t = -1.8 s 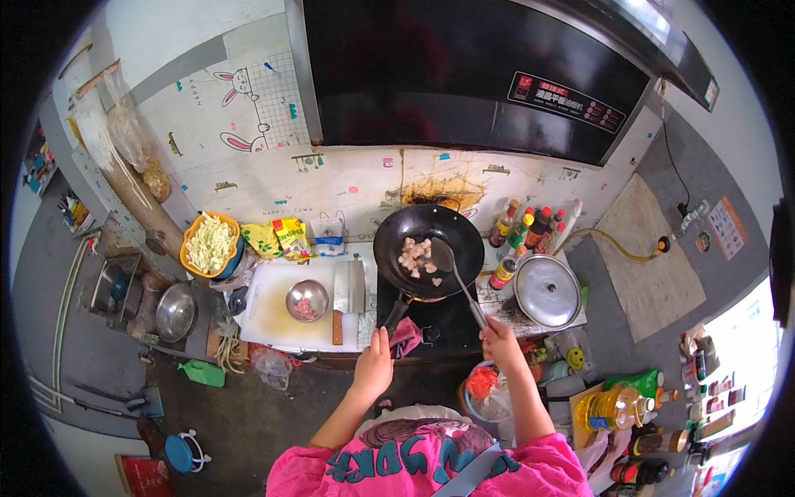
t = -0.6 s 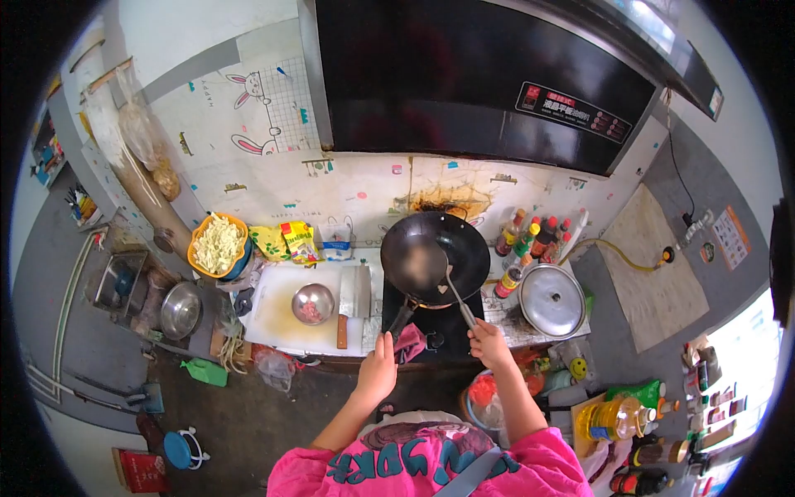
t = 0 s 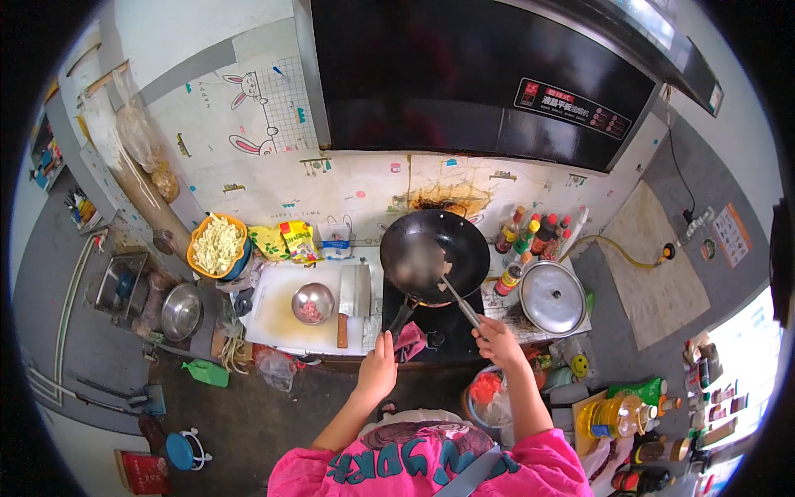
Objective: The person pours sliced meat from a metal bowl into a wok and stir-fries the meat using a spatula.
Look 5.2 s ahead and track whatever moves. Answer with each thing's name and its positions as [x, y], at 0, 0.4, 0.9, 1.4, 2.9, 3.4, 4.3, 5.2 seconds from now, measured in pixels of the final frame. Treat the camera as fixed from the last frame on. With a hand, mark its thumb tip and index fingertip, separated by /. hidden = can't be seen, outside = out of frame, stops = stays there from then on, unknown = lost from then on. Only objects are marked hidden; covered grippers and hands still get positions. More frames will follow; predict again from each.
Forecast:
metal spatula: [452, 292] [445, 297] [458, 293] [450, 293] [460, 291] [475, 290] [462, 297] [444, 293]
right hand: [480, 325]/[474, 315] [466, 331]/[461, 324] [480, 335]/[478, 323] [479, 334]/[474, 324] [486, 334]/[483, 323] [504, 331]/[503, 320] [494, 333]/[489, 317] [470, 336]/[470, 316]

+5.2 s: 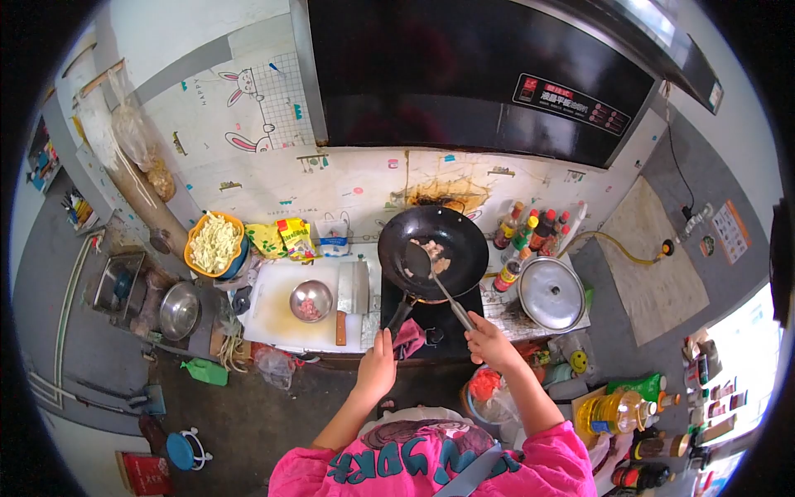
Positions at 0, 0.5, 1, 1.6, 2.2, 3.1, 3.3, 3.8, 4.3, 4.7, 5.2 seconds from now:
metal spatula: [443, 290] [446, 291] [443, 284] [460, 276] [463, 281] [460, 264] [463, 267] [458, 263] [451, 261] [451, 265] [468, 269]
right hand: [470, 333]/[469, 313] [470, 324]/[466, 313] [465, 324]/[464, 307] [473, 323]/[477, 296] [489, 333]/[486, 306] [481, 310]/[478, 285] [485, 315]/[481, 290] [481, 310]/[476, 284] [471, 305]/[469, 282] [473, 308]/[468, 281] [491, 318]/[489, 295]

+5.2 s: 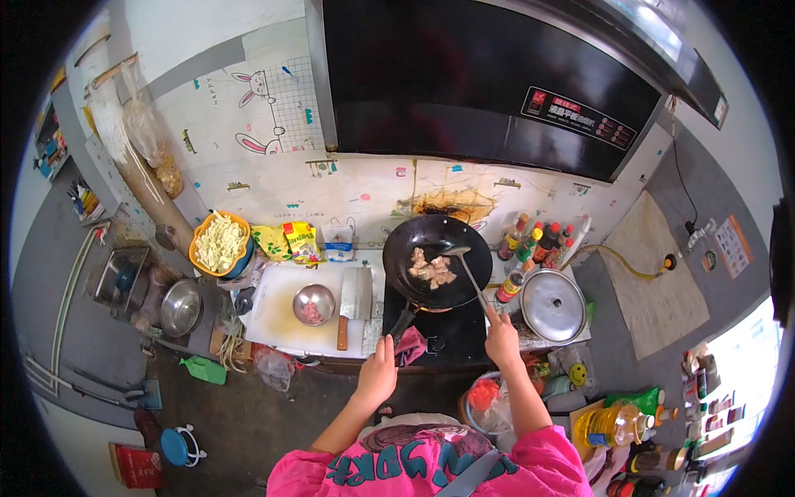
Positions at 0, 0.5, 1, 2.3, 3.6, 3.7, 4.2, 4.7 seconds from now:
metal spatula: [472, 278] [464, 276] [468, 281] [455, 282] [449, 283] [449, 282] [451, 282] [442, 284]
right hand: [493, 328]/[491, 305] [486, 328]/[483, 301] [492, 329]/[488, 304] [471, 309]/[468, 309] [464, 318]/[460, 313] [465, 320]/[463, 315] [466, 322]/[467, 308] [455, 318]/[458, 296]

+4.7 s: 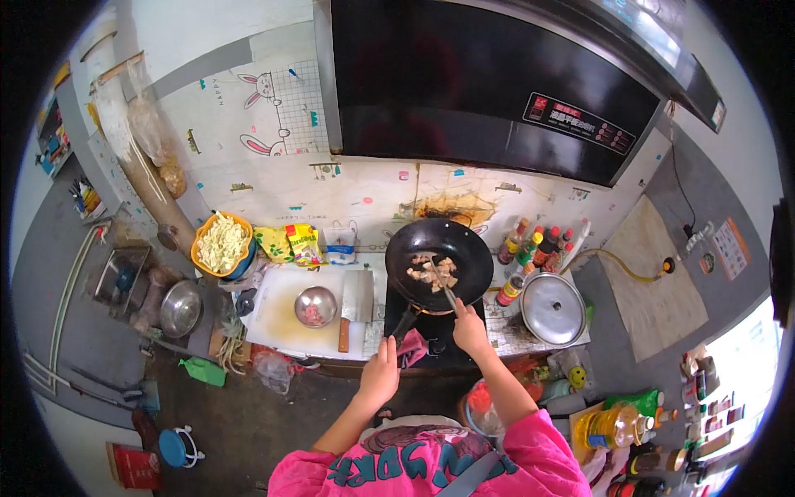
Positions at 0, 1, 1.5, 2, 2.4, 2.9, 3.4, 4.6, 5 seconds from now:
metal spatula: [445, 286] [451, 288] [455, 293] [462, 287] [465, 291] [459, 291] [447, 293] [459, 298] [472, 306]
right hand: [457, 320]/[460, 298] [464, 325]/[468, 302] [473, 337]/[474, 316] [482, 333]/[482, 309] [483, 332]/[485, 312] [473, 329]/[477, 309] [476, 338]/[471, 314] [484, 344]/[484, 321] [502, 351]/[499, 329]

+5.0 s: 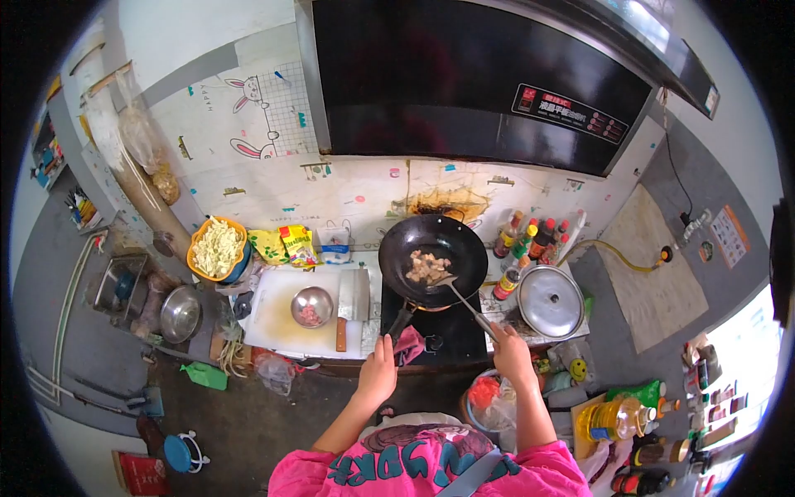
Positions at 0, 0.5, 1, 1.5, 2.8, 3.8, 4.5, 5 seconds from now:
metal spatula: [466, 302] [475, 299] [472, 288] [470, 292] [451, 297] [435, 301] stops
left hand: [394, 367]/[386, 336] [394, 367]/[387, 337] [394, 367]/[387, 337] [395, 366]/[386, 336] [395, 366]/[387, 336] [382, 366]/[358, 339] [290, 324]/[279, 298] [300, 323]/[296, 311]
right hand: [497, 346]/[494, 324] [503, 343]/[502, 321] [492, 330]/[495, 309] [491, 336]/[493, 314] [461, 347]/[467, 320] [391, 359]/[396, 325] [280, 318]/[296, 293] [326, 325]/[338, 317]

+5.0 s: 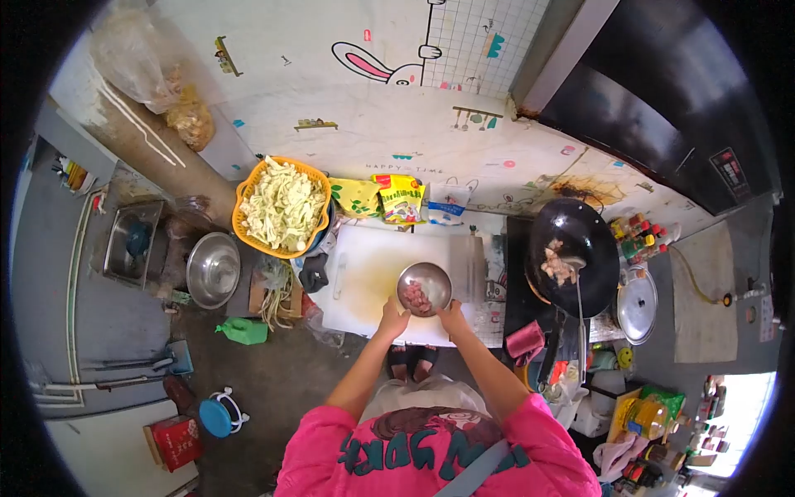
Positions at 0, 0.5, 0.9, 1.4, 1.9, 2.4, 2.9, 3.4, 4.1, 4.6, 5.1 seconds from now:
small steel bowl: [424, 288] [424, 289] [420, 293] [463, 308] [519, 288] [557, 259] [556, 220] [530, 244] [371, 256] [373, 258] [370, 241]
raw pink meat slices: [416, 297] [416, 297] [416, 297] [441, 303] [489, 286] [522, 276] [549, 269] [552, 266] stops
left hand: [409, 310]/[400, 292] [408, 305]/[402, 296] [394, 303]/[397, 289] [442, 322]/[440, 302] [500, 302]/[494, 283] [545, 281]/[533, 246] [547, 232]/[532, 204] [522, 269]/[521, 259] [355, 272]/[358, 261] [356, 269]/[352, 265] [356, 262]/[346, 256]
right hand: [435, 307]/[448, 297] [435, 303]/[443, 299] [445, 312]/[441, 305] [453, 333]/[460, 307] [497, 321]/[496, 306] [543, 293]/[538, 284] [569, 275]/[567, 263] [596, 289]/[592, 278] [393, 268]/[399, 267] [387, 271]/[395, 269] [376, 267]/[395, 259]

